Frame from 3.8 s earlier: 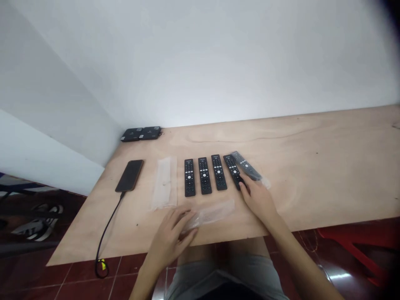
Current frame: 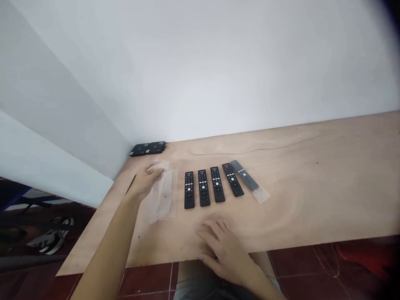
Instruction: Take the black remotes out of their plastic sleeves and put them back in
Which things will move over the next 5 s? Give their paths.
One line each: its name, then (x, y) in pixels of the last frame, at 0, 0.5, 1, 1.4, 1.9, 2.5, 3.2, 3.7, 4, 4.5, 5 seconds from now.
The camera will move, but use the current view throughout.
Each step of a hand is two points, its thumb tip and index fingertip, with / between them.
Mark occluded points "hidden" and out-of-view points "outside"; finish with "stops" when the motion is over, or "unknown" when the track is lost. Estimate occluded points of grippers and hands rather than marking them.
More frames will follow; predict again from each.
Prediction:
black remote control: (189, 190) (189, 190) (189, 190) (189, 190) (189, 190) (190, 187) (196, 183) stops
clear plastic sleeve: (157, 193) (163, 197) (166, 198) (166, 198) (165, 195) stops
left hand: (164, 169)/(161, 164) (171, 178)/(167, 168) (180, 185)/(170, 174) (180, 186)/(174, 174) (180, 188)/(179, 175) (209, 209)/(208, 191) (209, 201)/(210, 189) (205, 205)/(208, 194) (205, 206)/(211, 195) (205, 207)/(210, 196) (200, 205)/(205, 199)
right hand: (201, 256)/(196, 234) (201, 253)/(197, 233) (201, 250)/(198, 234) (201, 250)/(198, 235) (242, 190)/(237, 181) (245, 203)/(240, 189) (236, 210)/(229, 197) (234, 212)/(226, 199) (231, 213)/(222, 200) (227, 213)/(219, 201) (235, 205)/(231, 196)

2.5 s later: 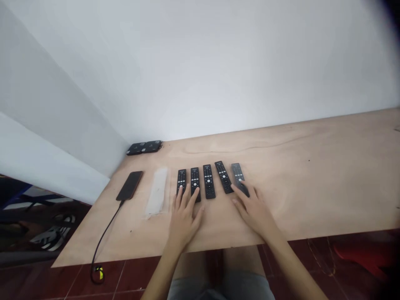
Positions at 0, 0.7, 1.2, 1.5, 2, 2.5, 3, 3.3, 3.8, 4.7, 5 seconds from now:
black remote control: (239, 178) (240, 180) (239, 179) (239, 179) (239, 179) (239, 179) (247, 187) (260, 219) (211, 224) (200, 222) (200, 223)
clear plastic sleeve: (241, 182) (240, 183) (240, 182) (240, 182) (240, 182) (240, 182) (250, 191) (265, 224) (216, 224) (209, 220) (208, 221)
left hand: (200, 206)/(199, 189) (200, 199)/(202, 187) (196, 202)/(200, 192) (196, 203)/(202, 192) (196, 204)/(201, 194) (191, 202)/(196, 196) (187, 199)/(189, 194) (190, 215)/(194, 210) (202, 230)/(207, 217) (194, 230)/(199, 213) (195, 232)/(199, 215)
right hand: (235, 200)/(231, 186) (227, 207)/(220, 195) (224, 209)/(217, 197) (222, 210)/(213, 197) (217, 210)/(210, 198) (226, 202)/(222, 193) (250, 197)/(251, 194) (268, 228)/(266, 219) (227, 226)/(221, 221) (228, 214)/(227, 218) (221, 216)/(221, 218)

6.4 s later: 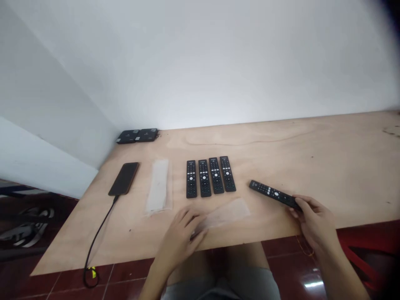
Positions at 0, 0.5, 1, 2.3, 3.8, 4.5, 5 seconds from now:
black remote control: (276, 195) (247, 177) (241, 170) stops
clear plastic sleeve: (223, 215) (222, 215) (222, 215) (226, 219) (191, 208) (158, 185) (159, 188)
left hand: (203, 229)/(207, 219) (204, 230)/(207, 218) (202, 228)/(204, 211) (196, 233)/(203, 233) (174, 196)/(175, 196) (155, 168)/(150, 163) (174, 182)/(168, 168)
right hand: (293, 197)/(292, 198) (255, 187)/(253, 181) (252, 180)/(250, 172) (250, 206)/(245, 195) (214, 222)/(210, 206) (217, 220)/(210, 209) (217, 221)/(209, 211)

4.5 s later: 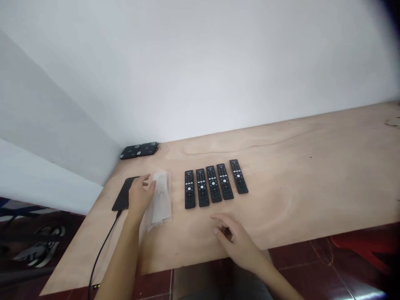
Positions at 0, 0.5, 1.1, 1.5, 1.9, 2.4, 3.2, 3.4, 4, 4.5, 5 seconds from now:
black remote control: (189, 189) (189, 189) (189, 189) (189, 189) (189, 189) (189, 191) (181, 225) (190, 230) (205, 233) (213, 225) (210, 223)
black battery cover: hidden hidden hidden hidden hidden hidden hidden hidden (195, 236) (226, 225) (224, 220)
left hand: (155, 181)/(151, 176) (175, 193)/(169, 179) (185, 206)/(190, 202) (201, 221)/(203, 205) (203, 221)/(203, 205) (199, 217)/(201, 206) (181, 248)/(184, 232) (182, 257)/(188, 241) (187, 237)/(195, 225) (215, 231)/(216, 215) (215, 227)/(216, 212)
right hand: (217, 230)/(210, 219) (216, 231)/(209, 221) (215, 232)/(209, 235) (233, 214)/(228, 200) (235, 211)/(231, 198) (239, 206)/(234, 193) (235, 215)/(227, 208) (223, 225)/(213, 214) (221, 236)/(213, 220) (222, 231)/(214, 216) (217, 228)/(212, 215)

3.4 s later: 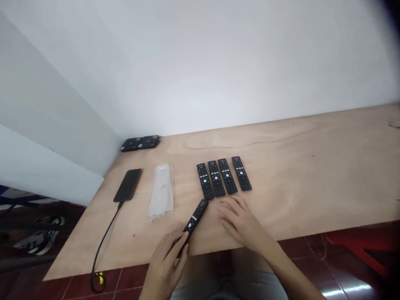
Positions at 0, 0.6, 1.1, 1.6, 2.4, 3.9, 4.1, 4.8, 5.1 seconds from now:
black remote control: (193, 223) (207, 226) (215, 218) (213, 216) (213, 218) stops
black battery cover: hidden (197, 228) (228, 219) (226, 213) (227, 214) (241, 210) (240, 211) (230, 217) (228, 219)
left hand: (184, 247)/(191, 232) (189, 229)/(197, 218) (216, 224)/(218, 208) (217, 220)/(218, 206) (218, 222)/(219, 209) (218, 224)/(219, 210) (219, 223)/(218, 210) (219, 226)/(219, 211) (220, 226)/(221, 211)
right hand: (225, 218)/(215, 208) (222, 229)/(215, 213) (223, 224)/(216, 209) (219, 221)/(214, 209) (219, 220)/(211, 211) (242, 219)/(240, 203) (242, 220)/(240, 205) (229, 224)/(220, 211) (226, 225)/(216, 214)

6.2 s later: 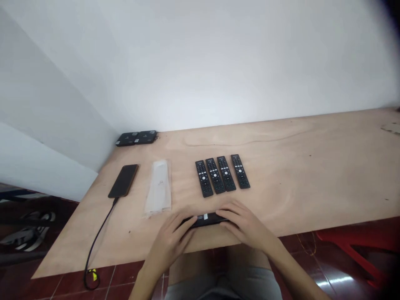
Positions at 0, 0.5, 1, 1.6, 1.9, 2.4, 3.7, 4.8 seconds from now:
black remote control: (204, 219) (201, 221) (178, 215) (188, 179) stops
black remote control: (204, 178) (204, 178) (204, 178) (204, 178) (204, 178) (203, 178) (217, 214) (215, 218)
black battery cover: (217, 217) hidden hidden hidden hidden hidden hidden (227, 216)
left hand: (191, 229)/(197, 219) (192, 230)/(195, 219) (177, 227)/(176, 219) (197, 193)/(196, 183) (195, 191)/(194, 180) (203, 197)/(203, 182) (207, 217)/(207, 206) (212, 218)/(214, 212)
right hand: (223, 223)/(214, 215) (216, 212)/(211, 211) (213, 227)/(207, 224) (214, 226)/(210, 226) (215, 225)/(211, 227) (214, 224)/(211, 227) (233, 220)/(225, 210) (221, 223)/(214, 209)

